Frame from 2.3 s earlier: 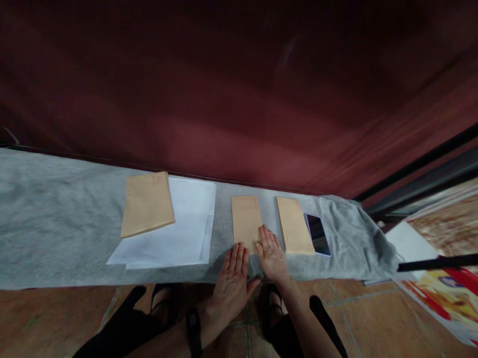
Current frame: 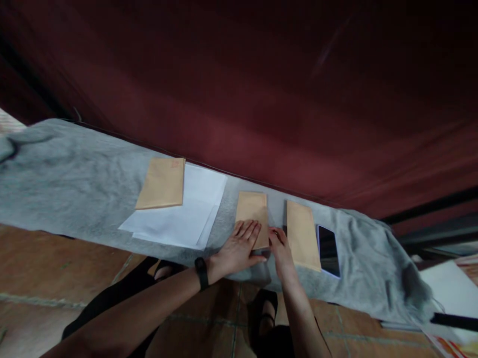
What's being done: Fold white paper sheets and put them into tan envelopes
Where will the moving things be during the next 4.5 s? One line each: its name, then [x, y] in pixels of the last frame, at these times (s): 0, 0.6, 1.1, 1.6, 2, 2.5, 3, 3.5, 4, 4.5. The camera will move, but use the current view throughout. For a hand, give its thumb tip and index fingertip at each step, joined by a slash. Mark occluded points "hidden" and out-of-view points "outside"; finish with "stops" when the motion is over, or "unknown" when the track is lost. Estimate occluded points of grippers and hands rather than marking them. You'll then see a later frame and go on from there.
left hand: [264, 254]/[262, 228] [252, 224]/[255, 223] [256, 256]/[252, 274] [262, 234]/[265, 222] [262, 216]/[262, 203] [258, 231]/[261, 219] [252, 247]/[258, 231] [249, 247]/[255, 231] [247, 246]/[250, 227] [244, 243]/[242, 222]
right hand: [271, 232]/[267, 231] [253, 234]/[249, 232] [254, 241]/[255, 245] [255, 248]/[256, 247] [255, 248]/[258, 248] [257, 247]/[259, 241] [254, 248]/[260, 241] [252, 250]/[254, 235] [257, 254]/[258, 235] [261, 255]/[258, 237]

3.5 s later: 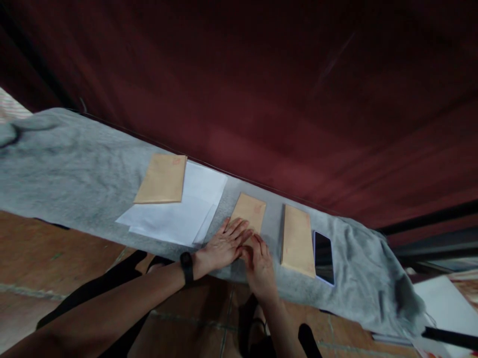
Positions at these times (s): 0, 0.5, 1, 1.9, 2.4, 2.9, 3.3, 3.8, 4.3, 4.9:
tan envelope: [246, 223] [247, 224] [247, 226] [255, 219] [307, 234] [302, 236] [299, 236] stops
white paper sheet: [182, 204] [182, 204] [182, 204] [182, 204] [182, 204] [182, 204] [182, 204] [179, 205] [179, 204] [224, 229]
left hand: [245, 249]/[252, 233] [243, 248]/[246, 229] [239, 244]/[239, 224] [249, 225]/[248, 218] [255, 238]/[254, 234] [252, 244]/[254, 243] [249, 247]/[253, 247] [207, 227]/[207, 211] [192, 224]/[196, 218] [249, 253]/[253, 251]
right hand: [247, 252]/[250, 237] [252, 256]/[254, 238] [256, 257]/[254, 239] [257, 249]/[260, 229] [309, 249]/[306, 249] [303, 252]/[307, 252] [298, 257]/[302, 258] [272, 261]/[268, 254] [246, 245]/[242, 243] [250, 237]/[252, 232]

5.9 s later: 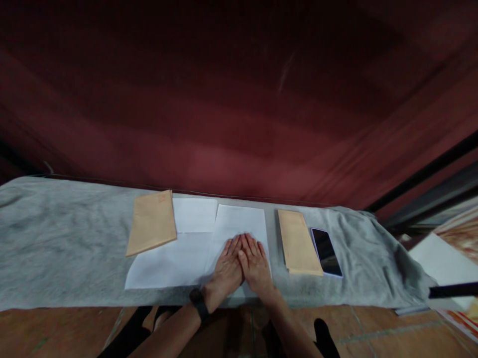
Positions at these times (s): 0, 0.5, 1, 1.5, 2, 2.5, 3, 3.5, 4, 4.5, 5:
white paper sheet: [240, 248] [240, 248] [239, 248] [239, 248] [240, 249] [239, 248] [242, 231] [246, 232] [244, 239] stops
left hand: [243, 261]/[250, 242] [221, 256]/[216, 238] [240, 248]/[246, 233] [221, 238]/[222, 227] [216, 247]/[215, 238] [208, 247]/[215, 237] [206, 241]/[214, 233] [220, 239]/[221, 233] [218, 245]/[216, 230] [241, 245]/[245, 229] [235, 238]/[229, 223]
right hand: [243, 254]/[242, 238] [255, 258]/[264, 241] [245, 250]/[244, 236] [261, 245]/[261, 233] [267, 250]/[262, 239] [270, 254]/[256, 244] [266, 246]/[261, 245] [267, 244]/[266, 242] [268, 248]/[269, 236] [242, 239]/[241, 228] [253, 238]/[260, 226]

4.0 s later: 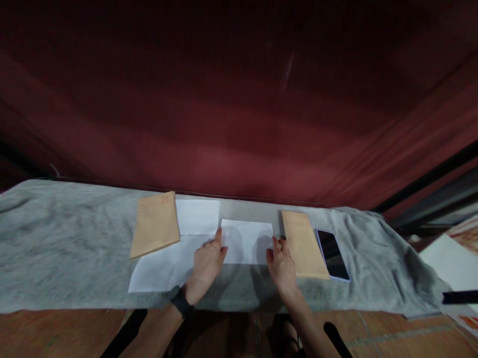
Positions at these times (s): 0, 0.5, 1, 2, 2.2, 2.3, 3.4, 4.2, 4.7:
left hand: [221, 247]/[219, 232] [244, 247]/[248, 231] [238, 240]/[232, 224] [247, 240]/[245, 223] [244, 238]/[236, 223] [243, 240]/[235, 224] [237, 238]/[231, 224] [242, 230]/[238, 218] [233, 228]/[230, 215]
right hand: [272, 250]/[273, 238] [246, 241]/[244, 230] [257, 240]/[263, 227] [254, 241]/[259, 227] [258, 243]/[267, 229] [260, 245]/[269, 231] [258, 254]/[267, 236] [262, 255]/[270, 238] [248, 266]/[249, 246]

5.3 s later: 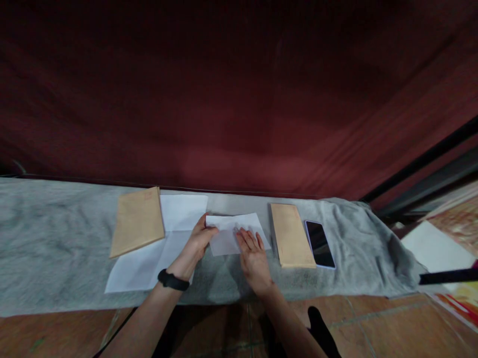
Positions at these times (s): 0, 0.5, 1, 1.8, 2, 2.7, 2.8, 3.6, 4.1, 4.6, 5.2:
white paper sheet: [237, 233] [236, 239] [232, 253] [235, 253] [237, 254] [252, 226] [253, 224] [239, 247] [233, 255] stops
left hand: [219, 230]/[213, 213] [218, 240]/[213, 229] [219, 243]/[219, 233] [250, 251]/[254, 238] [240, 243]/[241, 229] [229, 236]/[231, 232] [232, 233]/[227, 237] [217, 236]/[224, 239] [235, 250]/[242, 236] [236, 252]/[233, 230] [243, 275]/[248, 251]
right hand: [244, 250]/[235, 234] [250, 253]/[233, 237] [252, 267]/[227, 260] [254, 276]/[239, 253] [256, 276]/[240, 255] [263, 242]/[256, 248] [266, 237]/[258, 238] [256, 248]/[245, 242] [248, 244]/[243, 231] [245, 244]/[249, 228] [237, 257]/[235, 238]

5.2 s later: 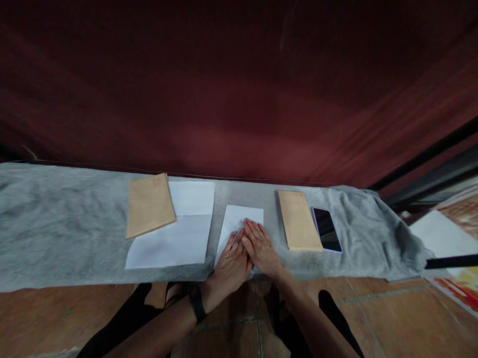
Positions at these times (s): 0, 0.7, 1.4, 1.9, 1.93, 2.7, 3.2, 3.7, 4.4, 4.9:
white paper sheet: [242, 239] [243, 240] [245, 221] [246, 221] [246, 222] [245, 226] stops
left hand: [251, 256]/[256, 234] [248, 275]/[253, 253] [231, 226]/[231, 213] [231, 227]/[225, 208] [231, 228]/[224, 208] [230, 231]/[232, 213] [231, 233]/[239, 218] [238, 235]/[242, 218] [245, 238]/[238, 218] [243, 241]/[236, 221]
right hand: [246, 240]/[243, 222] [258, 233]/[255, 219] [258, 236]/[253, 229] [261, 230]/[260, 225] [261, 230]/[261, 226] [261, 232]/[263, 218] [248, 237]/[243, 222] [243, 229]/[245, 216] [252, 224]/[258, 211] [255, 225]/[264, 212]

